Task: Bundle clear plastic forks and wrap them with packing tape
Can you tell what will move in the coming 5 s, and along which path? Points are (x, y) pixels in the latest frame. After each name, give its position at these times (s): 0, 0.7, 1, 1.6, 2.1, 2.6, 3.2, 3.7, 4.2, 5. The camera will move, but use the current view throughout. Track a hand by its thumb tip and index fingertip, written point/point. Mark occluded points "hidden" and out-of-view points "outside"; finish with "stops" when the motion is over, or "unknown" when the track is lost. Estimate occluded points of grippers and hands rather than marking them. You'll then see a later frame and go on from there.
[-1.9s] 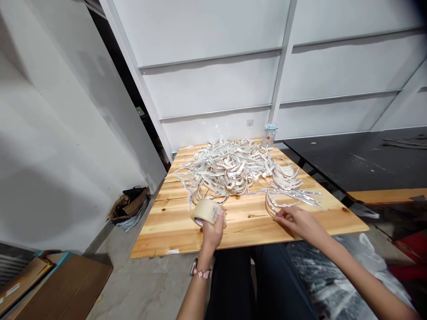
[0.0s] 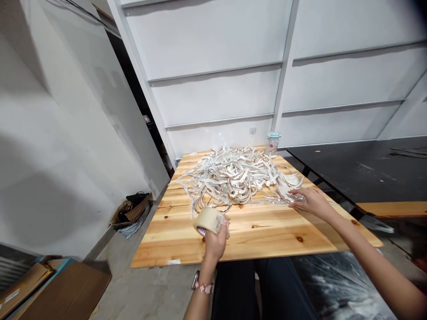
bundle of curved white and metallic plastic pieces: hidden hidden hidden (240, 165) (244, 165) (260, 216) (264, 250) (265, 257) (269, 258) (272, 260)
left hand: (227, 220)/(227, 220) (225, 220)/(227, 220) (227, 220)/(228, 222) (225, 222)/(228, 221) (225, 222)/(227, 220) (232, 235)/(221, 225) (233, 262)/(232, 254) (259, 259)/(264, 258) (268, 270)/(268, 268) (263, 269)/(261, 263)
right hand: (288, 200)/(289, 194) (239, 175)/(240, 173) (234, 178)/(235, 174) (235, 162)/(238, 169) (241, 168)/(244, 171) (262, 224)/(257, 221) (268, 267)/(255, 257) (272, 264)/(260, 260) (273, 272)/(262, 260) (275, 266)/(265, 262)

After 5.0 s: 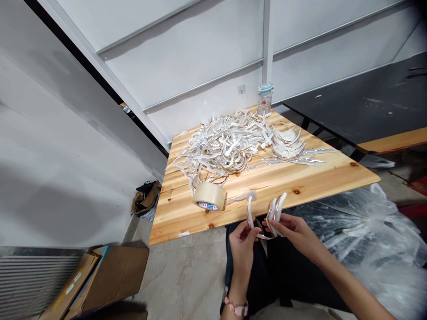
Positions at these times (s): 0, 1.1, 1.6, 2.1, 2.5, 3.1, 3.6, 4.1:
left hand: (260, 227)/(258, 222) (263, 226)/(267, 222) (265, 229)/(266, 224) (268, 230)/(269, 226) (271, 231)/(272, 229) (269, 231)/(268, 229) (266, 232)/(260, 224) (276, 239)/(258, 240)
right hand: (270, 223)/(262, 221) (268, 232)/(261, 223) (266, 235)/(259, 222) (267, 235)/(271, 232) (270, 233)/(272, 234) (274, 220)/(270, 217) (263, 242)/(252, 229) (265, 240)/(259, 245)

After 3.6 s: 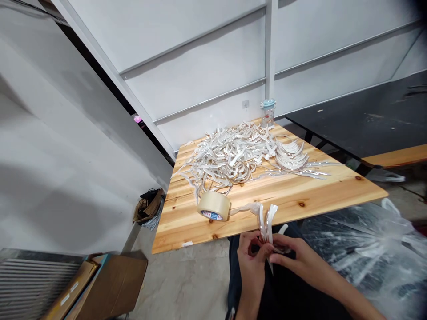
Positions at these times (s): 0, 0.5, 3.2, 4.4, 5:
bundle of curved white and metallic plastic pieces: (268, 231) (266, 230) hidden (182, 121) (167, 127)
left hand: (271, 244)/(266, 236) (281, 252)/(263, 253) (215, 113)/(218, 113) (191, 129)/(193, 129) (175, 134)/(176, 137)
right hand: (268, 254)/(256, 241) (271, 253)/(265, 258) unknown

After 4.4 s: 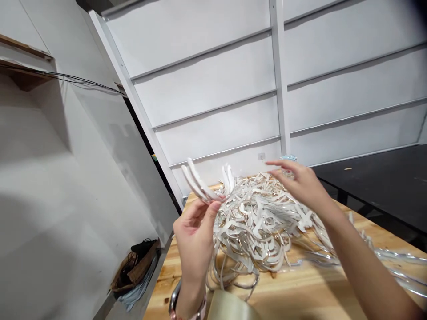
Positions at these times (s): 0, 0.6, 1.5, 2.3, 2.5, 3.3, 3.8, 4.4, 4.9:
bundle of curved white and metallic plastic pieces: (209, 188) (193, 206) (221, 188) (251, 205) (247, 201) (240, 196) (237, 195) (299, 275) outside
left hand: (220, 200)/(222, 199) (203, 219)/(203, 221) (228, 199)/(229, 204) (259, 216)/(256, 220) (255, 214)/(255, 217) (249, 208)/(249, 208) (245, 207)/(246, 207) outside outside
right hand: (268, 174)/(263, 167) (270, 190)/(274, 192) (267, 174)/(263, 173) (256, 210)/(259, 209) (256, 212)/(260, 212) (247, 211)/(244, 212) (246, 216)/(233, 194) outside outside

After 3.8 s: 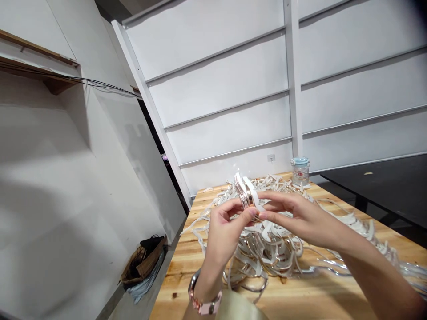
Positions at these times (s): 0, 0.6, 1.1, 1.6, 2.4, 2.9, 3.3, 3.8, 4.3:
roll of clear packing tape: (239, 308) (239, 308) (239, 308) outside outside outside outside hidden hidden
bundle of curved white and metallic plastic pieces: (248, 196) (316, 281) outside outside outside outside outside outside outside
left hand: (258, 208)/(258, 208) outside outside outside/(244, 306) outside (237, 309)/(246, 297) outside unknown
right hand: (258, 217)/(244, 194) outside outside outside outside outside outside outside outside

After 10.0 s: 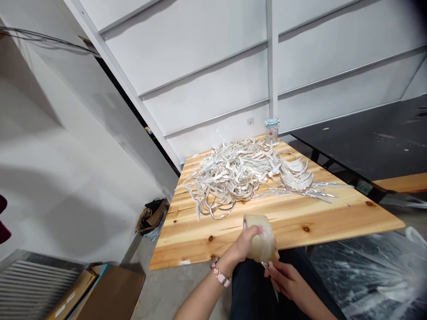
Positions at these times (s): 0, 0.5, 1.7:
roll of clear packing tape: (260, 237) (250, 231) (238, 213)
bundle of curved white and metallic plastic pieces: (268, 269) (267, 263) (269, 254)
left hand: (249, 218)/(261, 228) (244, 212)/(256, 221) (227, 202)/(238, 205)
right hand: (268, 263)/(266, 279) (270, 267)/(268, 283) (280, 278)/(278, 295)

